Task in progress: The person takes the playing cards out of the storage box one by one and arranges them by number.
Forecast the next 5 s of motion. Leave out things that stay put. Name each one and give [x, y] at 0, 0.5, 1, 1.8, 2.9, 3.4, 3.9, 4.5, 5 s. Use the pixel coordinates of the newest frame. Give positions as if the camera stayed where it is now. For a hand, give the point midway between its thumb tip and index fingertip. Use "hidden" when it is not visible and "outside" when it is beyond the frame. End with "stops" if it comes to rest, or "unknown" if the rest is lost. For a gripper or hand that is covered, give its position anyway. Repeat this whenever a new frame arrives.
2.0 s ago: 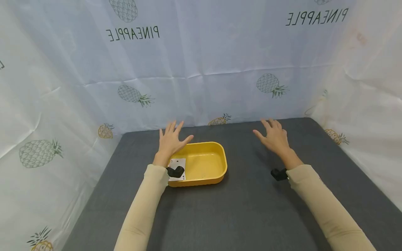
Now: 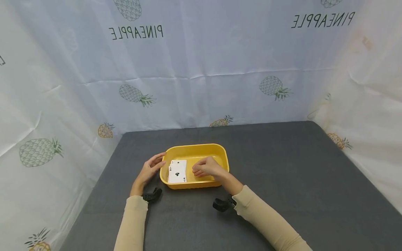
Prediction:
ace of clubs playing card: [177, 174] [177, 174] [177, 173] [179, 170] [198, 151] [217, 142] [234, 140] stops
right hand: [192, 170] [186, 174] [182, 176] [184, 173] [206, 153] [225, 143] [241, 141] [246, 142] [245, 141]

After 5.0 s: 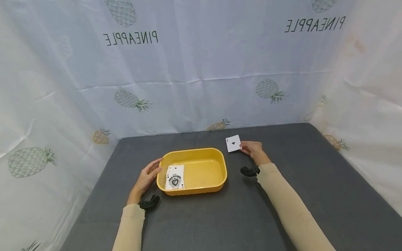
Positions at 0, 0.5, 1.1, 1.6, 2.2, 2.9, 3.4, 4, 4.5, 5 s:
right hand: [243, 144] [242, 144] [243, 145] [244, 145] [232, 148] [215, 155] [204, 162] [192, 170] [185, 180] [181, 183]

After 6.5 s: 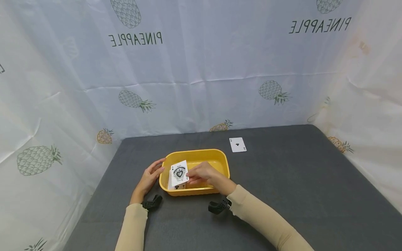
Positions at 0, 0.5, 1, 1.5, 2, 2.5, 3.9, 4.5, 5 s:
ace of spades playing card: [180, 173] [188, 168] [196, 162] [208, 152] [228, 144] [242, 145] [258, 143] stops
right hand: [185, 177] [196, 172] [206, 165] [217, 156] [237, 148] [250, 150] [270, 146] stops

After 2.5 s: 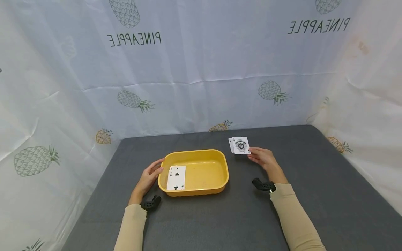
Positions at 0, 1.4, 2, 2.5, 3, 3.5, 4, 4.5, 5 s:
ace of spades playing card: [241, 145] [257, 143] stops
right hand: [249, 150] [269, 146] [268, 146] [266, 147] [264, 146] [247, 149] [230, 156] [213, 166] [199, 176]

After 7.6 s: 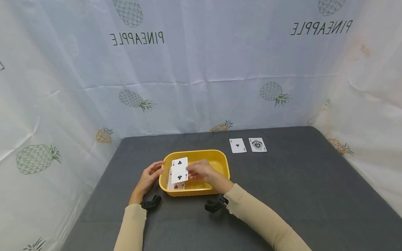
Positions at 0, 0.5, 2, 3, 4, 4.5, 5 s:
two of clubs playing card: [180, 170] [193, 167] [243, 159] [243, 165] stops
right hand: [184, 171] [200, 167] [250, 160] [250, 166] [248, 164] [232, 158] [207, 167]

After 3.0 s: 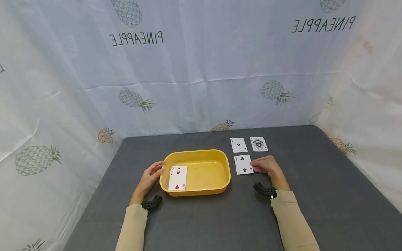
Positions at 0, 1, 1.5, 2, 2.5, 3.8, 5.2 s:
two of hearts playing card: [178, 179] [178, 179] [178, 179] [178, 179] [178, 179] [176, 178] [181, 170]
right hand: [251, 166] [248, 164] [233, 158] [207, 167] [191, 173] [180, 178] [188, 170]

